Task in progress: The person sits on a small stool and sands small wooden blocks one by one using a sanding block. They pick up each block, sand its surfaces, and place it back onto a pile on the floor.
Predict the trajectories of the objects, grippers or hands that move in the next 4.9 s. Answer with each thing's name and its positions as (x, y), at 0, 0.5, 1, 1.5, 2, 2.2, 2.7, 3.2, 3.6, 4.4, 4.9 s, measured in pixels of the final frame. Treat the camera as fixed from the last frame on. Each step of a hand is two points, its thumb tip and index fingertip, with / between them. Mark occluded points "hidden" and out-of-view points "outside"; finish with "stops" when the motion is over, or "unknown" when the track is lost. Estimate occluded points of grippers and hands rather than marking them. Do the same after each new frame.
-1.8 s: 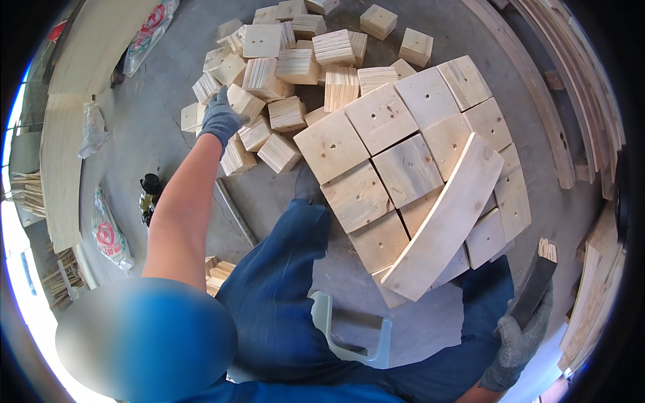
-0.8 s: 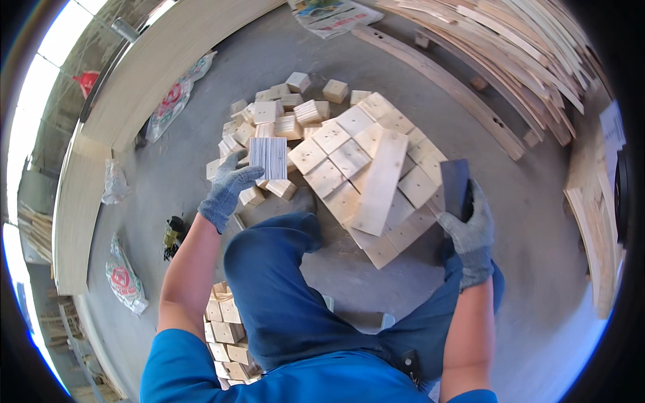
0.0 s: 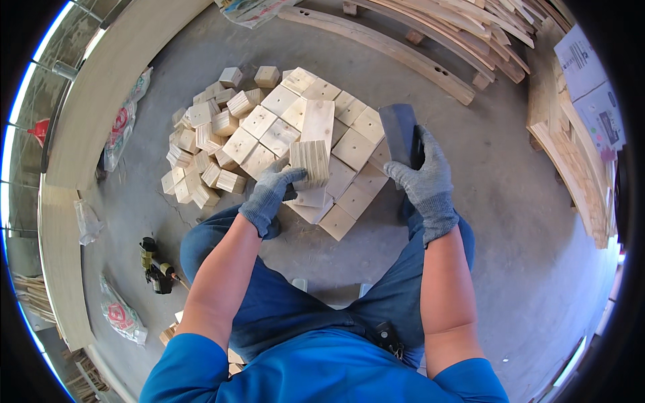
small layered wooden block: (308, 163) (307, 164) (314, 161) (320, 168) stops
dark sanding block: (401, 136) (386, 142) (363, 173) (331, 177) (311, 141) (314, 155) (307, 157) (321, 196) (307, 143) (319, 155) (340, 181)
left hand: (303, 170)/(297, 160) (308, 188)/(279, 152) (319, 193)/(294, 142) (325, 196)/(302, 152) stops
right hand: (386, 166)/(418, 130) (373, 170)/(400, 136) (353, 202)/(379, 160) (329, 207)/(341, 164) (311, 164)/(312, 134) (314, 178)/(314, 147) (309, 180)/(308, 148) (323, 220)/(319, 188) (310, 166)/(308, 133) (321, 177)/(316, 148) (338, 204)/(337, 172)

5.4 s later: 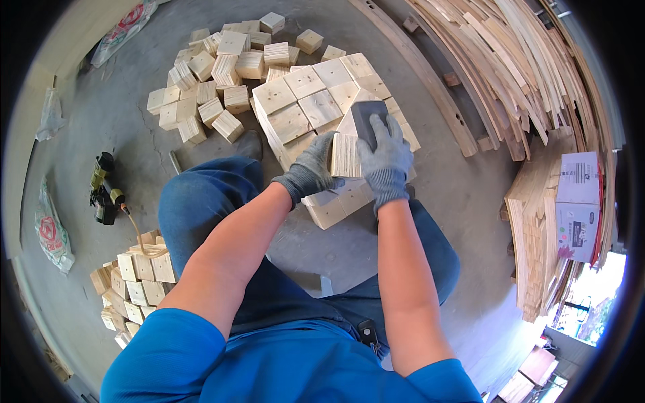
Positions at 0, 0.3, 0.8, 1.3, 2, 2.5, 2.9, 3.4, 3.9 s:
dark sanding block: (372, 128) (371, 153) (352, 143) (353, 179) (351, 129) (351, 173) (351, 130) (358, 173) (370, 151)
right hand: (362, 145)/(374, 119) (358, 173)/(373, 145) (344, 164)/(353, 134) (343, 202)/(353, 171) (342, 150)/(352, 121) (342, 196)/(350, 165) (343, 151)/(353, 121) (348, 196)/(357, 165) (358, 171)/(373, 142)

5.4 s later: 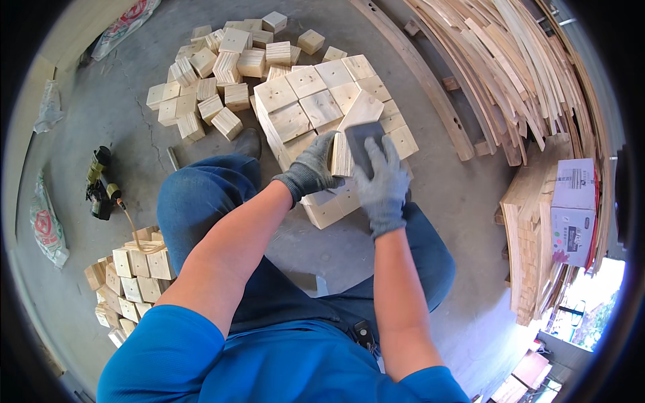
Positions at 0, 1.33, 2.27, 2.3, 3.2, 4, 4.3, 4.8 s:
dark sanding block: (367, 150) (397, 130) (442, 186) (442, 186) (436, 183) (364, 166) (369, 127) (366, 187)
left hand: (343, 182)/(336, 134) (343, 183)/(337, 133) (336, 172)/(351, 123) (338, 170)/(353, 121) (336, 195)/(349, 149) (343, 188)/(335, 137) (343, 183)/(337, 136) (350, 188)/(343, 139)
right hand: (357, 170)/(368, 141) (390, 144)/(404, 122) (436, 194)/(449, 182) (436, 194)/(449, 183) (430, 191)/(445, 181) (355, 188)/(368, 161) (360, 145)/(372, 122) (351, 208)/(365, 182)

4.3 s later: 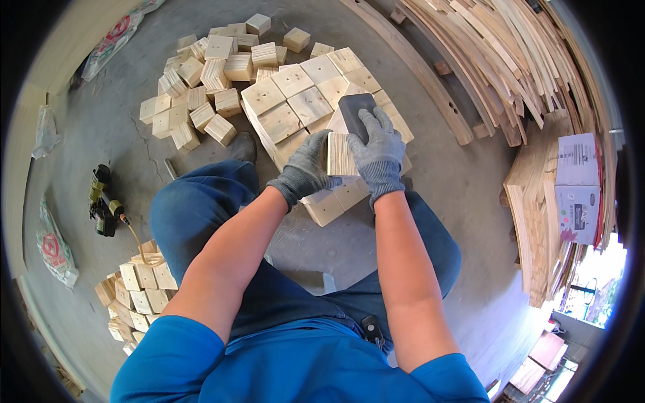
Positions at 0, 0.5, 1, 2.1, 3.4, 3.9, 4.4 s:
dark sanding block: (360, 121) (361, 182) (354, 131) (352, 177) (360, 140) (367, 173) (368, 128)
right hand: (352, 141)/(363, 115) (349, 205)/(360, 178) (345, 152)/(355, 125) (340, 201)/(350, 173) (351, 161)/(361, 134) (355, 195)/(369, 166) (359, 149)/(371, 122)

